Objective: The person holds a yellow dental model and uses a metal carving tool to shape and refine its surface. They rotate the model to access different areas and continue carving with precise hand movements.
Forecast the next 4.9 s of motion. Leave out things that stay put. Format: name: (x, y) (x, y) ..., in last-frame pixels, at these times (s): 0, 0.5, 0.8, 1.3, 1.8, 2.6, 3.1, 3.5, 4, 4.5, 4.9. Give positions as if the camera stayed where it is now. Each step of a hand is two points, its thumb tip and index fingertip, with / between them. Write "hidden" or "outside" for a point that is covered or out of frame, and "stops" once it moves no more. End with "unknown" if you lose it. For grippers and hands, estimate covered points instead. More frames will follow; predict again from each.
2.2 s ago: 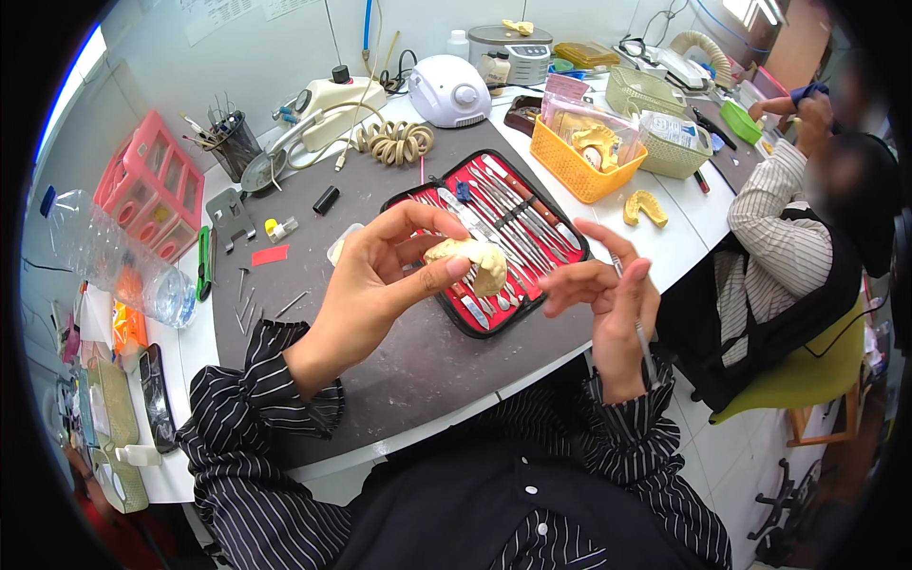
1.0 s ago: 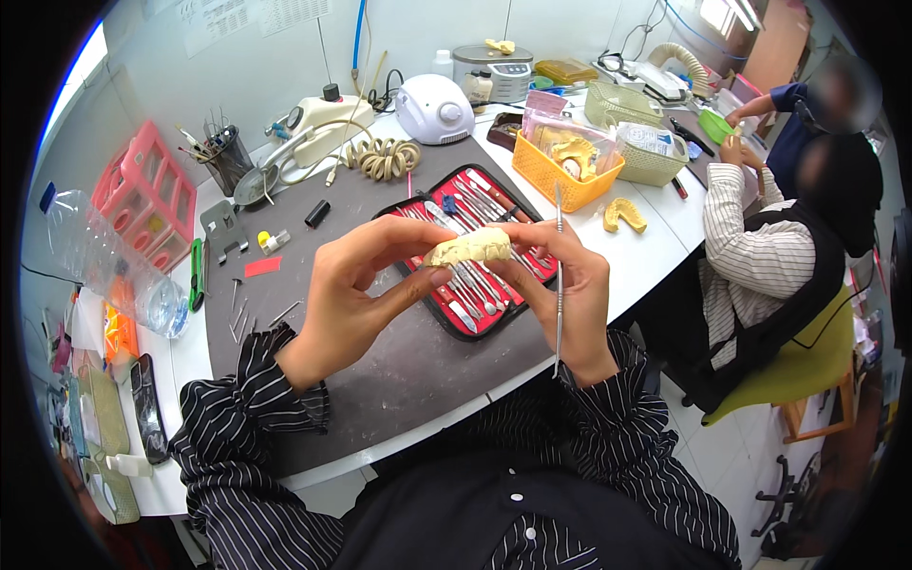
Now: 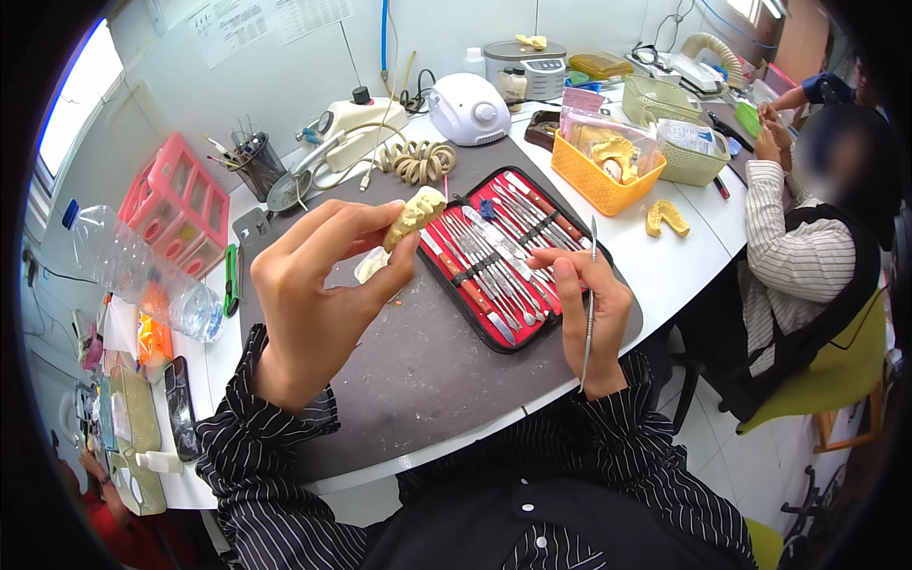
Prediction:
yellow dental model: (415, 215) (403, 205) (411, 193) (411, 177) (487, 276) (502, 300) (493, 302) (491, 299) (486, 296) (482, 290) (493, 289)
metal carving tool: (590, 305) (589, 308) (590, 307) (584, 304) (577, 304) (583, 322) (575, 325) (577, 317) (570, 305) (613, 308) (562, 336)
left hand: (405, 237)/(398, 204) (393, 225)/(386, 199) (390, 215)/(386, 189) (394, 205)/(383, 186) (469, 312)/(454, 259) (488, 330)/(489, 292) (485, 326)/(488, 313) (476, 333)/(483, 292) (485, 335)/(480, 293) (482, 310)/(484, 289) (473, 302)/(494, 302)
right hand: (561, 259)/(545, 254) (557, 268)/(543, 253) (557, 269)/(544, 253) (549, 270)/(541, 251) (515, 285)/(526, 248) (520, 300)/(533, 272) (509, 309)/(526, 280) (519, 297)/(529, 265) (515, 289)/(533, 248) (680, 308)/(598, 265) (504, 322)/(518, 277)

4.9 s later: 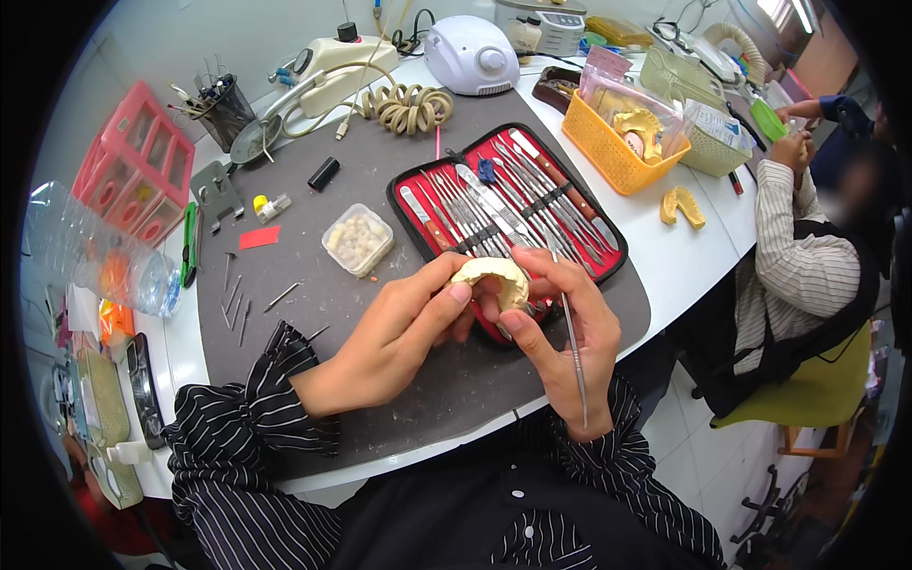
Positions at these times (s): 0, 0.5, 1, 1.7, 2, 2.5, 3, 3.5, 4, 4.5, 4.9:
yellow dental model: (494, 274) (512, 298) (497, 309) (489, 316) (485, 322) (482, 320) (475, 319) (475, 316) (479, 320) (377, 363) (359, 356)
metal carving tool: (573, 339) (581, 341) (571, 342) (608, 342) (603, 341) (579, 363) (554, 377) (547, 382) (554, 383) (561, 364) (570, 382)
left hand: (469, 290)/(493, 289) (501, 318)/(511, 294) (499, 323)/(506, 295) (483, 337)/(488, 288) (471, 342)/(483, 297) (472, 338)/(491, 290) (476, 339)/(480, 291) (472, 333)/(482, 287) (477, 334)/(484, 292) (385, 386)/(378, 349) (361, 364)/(352, 336)
right hand: (504, 315)/(526, 262) (516, 323)/(531, 279) (504, 333)/(519, 294) (575, 313)/(582, 272) (573, 317)/(584, 302) (547, 344)/(563, 332) (518, 359)/(537, 347) (514, 353)/(525, 346) (522, 358)/(532, 348) (521, 371)/(516, 338) (519, 342)/(519, 320)

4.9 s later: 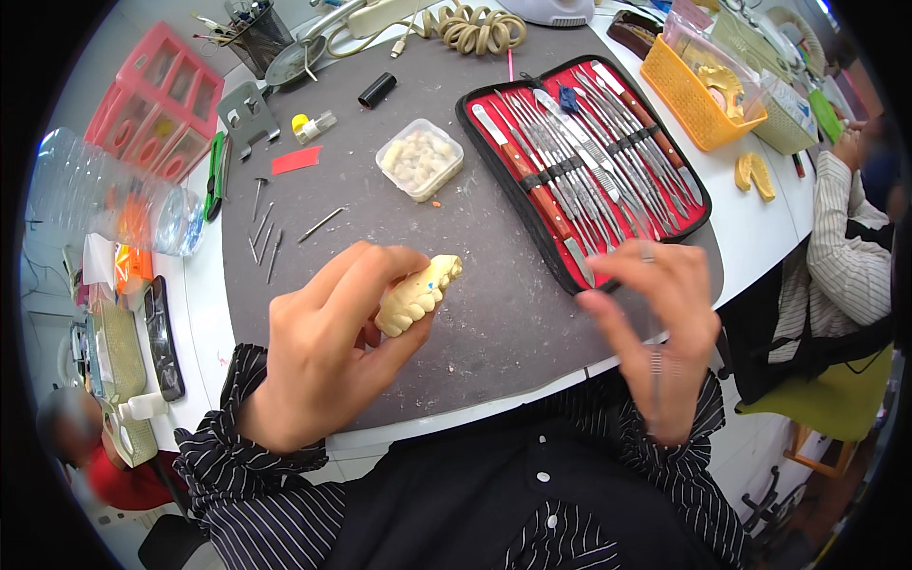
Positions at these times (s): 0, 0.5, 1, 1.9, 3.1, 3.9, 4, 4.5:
yellow dental model: (418, 294) (463, 304) (471, 329) (471, 341) (475, 347) (469, 341) stops
metal carving tool: (654, 342) (681, 353) (569, 362) (563, 383) (571, 384) (565, 381) (569, 377) (554, 386)
left hand: (417, 303)/(411, 269) (465, 334)/(463, 278) (456, 347)/(455, 308) (444, 354)/(448, 315) (451, 362)/(459, 317) stops
right hand: (602, 291)/(608, 265) (680, 327)/(640, 304) (528, 359)/(529, 319) (536, 372)/(528, 357) (538, 373)/(531, 362) (526, 368)/(523, 350) (529, 368)/(528, 349) (520, 365)/(516, 354)

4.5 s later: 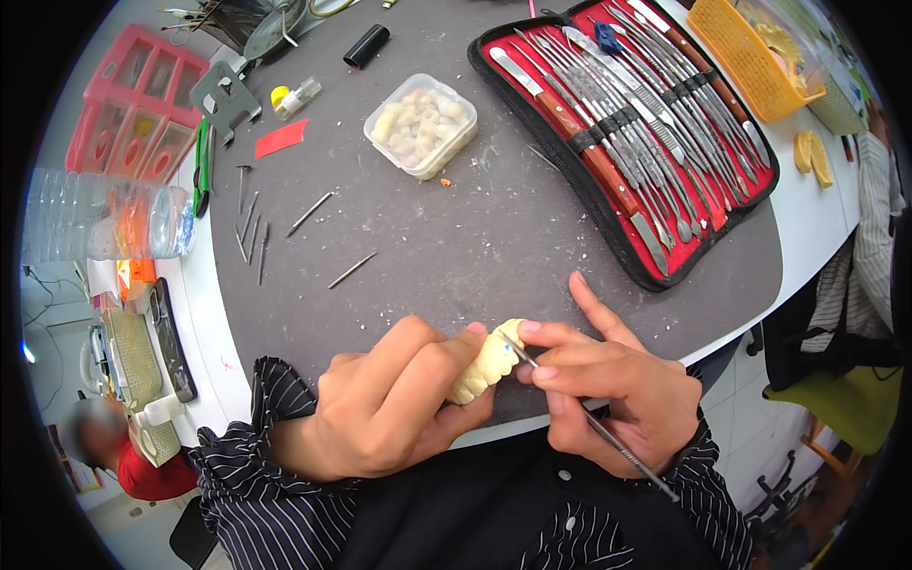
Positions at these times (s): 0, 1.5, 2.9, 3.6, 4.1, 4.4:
yellow dental model: (489, 361) (490, 352) (494, 360) (495, 358) (485, 350) (502, 339)
metal carving tool: (590, 418) (595, 442) (606, 458) (604, 454) (561, 458) (699, 399)
left hand: (471, 370)/(476, 324) (469, 369)/(473, 322) (475, 372)/(477, 332) (471, 372)/(472, 332) (477, 362)/(466, 336) (490, 359)/(484, 328)
right hand: (551, 388)/(547, 379) (546, 399)/(549, 392) (565, 405)/(561, 400) (558, 408)/(558, 405) (534, 396)/(524, 397) (675, 363)/(668, 336)

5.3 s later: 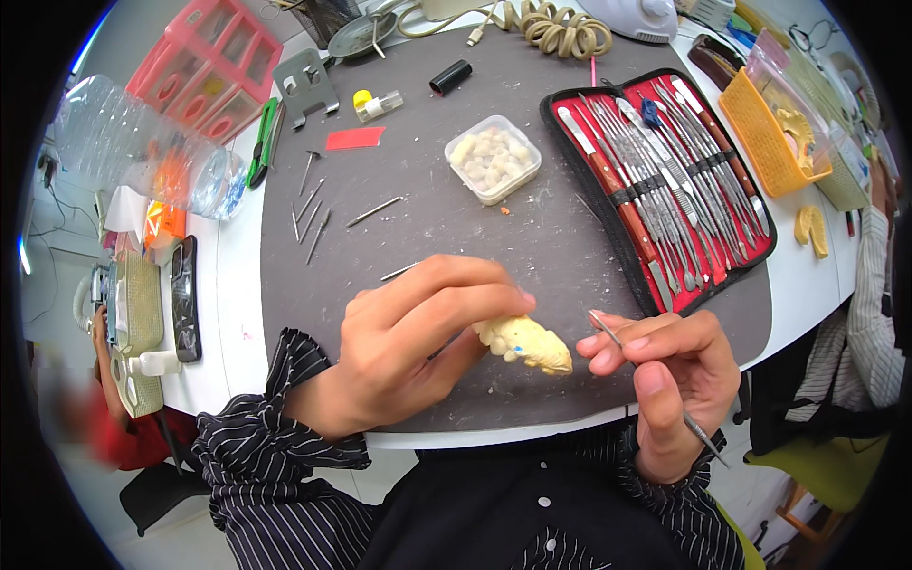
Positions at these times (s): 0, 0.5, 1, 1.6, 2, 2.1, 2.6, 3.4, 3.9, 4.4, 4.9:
yellow dental model: (524, 343) (479, 301) (459, 325) (467, 331) (486, 323) (484, 323) (481, 316) (484, 329) (484, 329) (483, 328) (426, 311)
metal carving tool: (663, 390) (773, 283) (602, 218) (588, 258) (594, 261) (596, 255) (606, 259) (590, 260) (593, 258) (589, 258) (605, 181)
left hand: (484, 319)/(518, 294) (440, 286)/(469, 251) (431, 310)/(465, 292) (436, 306)/(480, 286) (435, 309)/(483, 278) (434, 311)/(482, 278) (448, 301)/(498, 274) (449, 305)/(498, 284) (450, 311)/(497, 285) (450, 310)/(498, 283) (417, 304)/(452, 272)
right hand: (629, 376)/(635, 344) (746, 274)/(691, 259) (549, 239)/(527, 234) (544, 284)/(531, 271) (546, 291)/(510, 267) (545, 289)/(513, 263) (543, 300)/(521, 287) (542, 303)/(525, 305) (539, 301)/(520, 302) (538, 297)/(518, 291) (572, 186)/(533, 183)

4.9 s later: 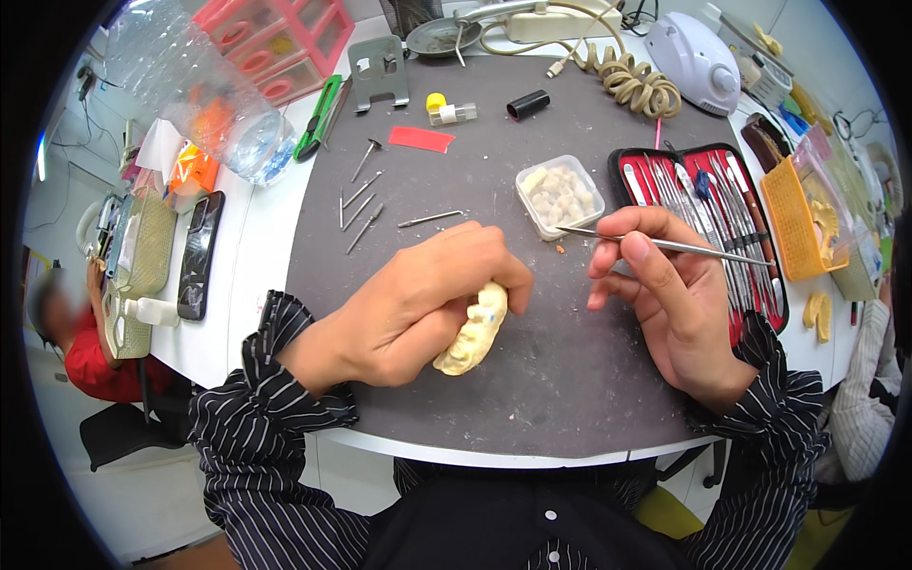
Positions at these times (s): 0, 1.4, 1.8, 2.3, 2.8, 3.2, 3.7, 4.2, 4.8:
yellow dental model: (475, 331) (510, 367) (509, 370) (505, 364) (500, 358) stops
metal carving tool: (665, 245) (654, 323) (637, 312) (641, 310) (647, 311) (650, 309) (648, 309) (644, 306) (640, 301)
left hand: (471, 323)/(504, 298) (533, 413)/(545, 332) (535, 402)/(544, 330) (531, 402)/(538, 326) (525, 392)/(535, 322) (522, 390)/(528, 314) (527, 391)/(531, 318) (528, 387)/(533, 317) (536, 389)/(540, 314)
right hand: (639, 245)/(599, 230) (595, 344)/(592, 333) (593, 330)/(586, 331) (600, 324)/(592, 323) (591, 328)/(594, 321) (595, 324)/(603, 318) (595, 328)/(596, 318) (592, 317)/(601, 321) (600, 311)/(608, 313)

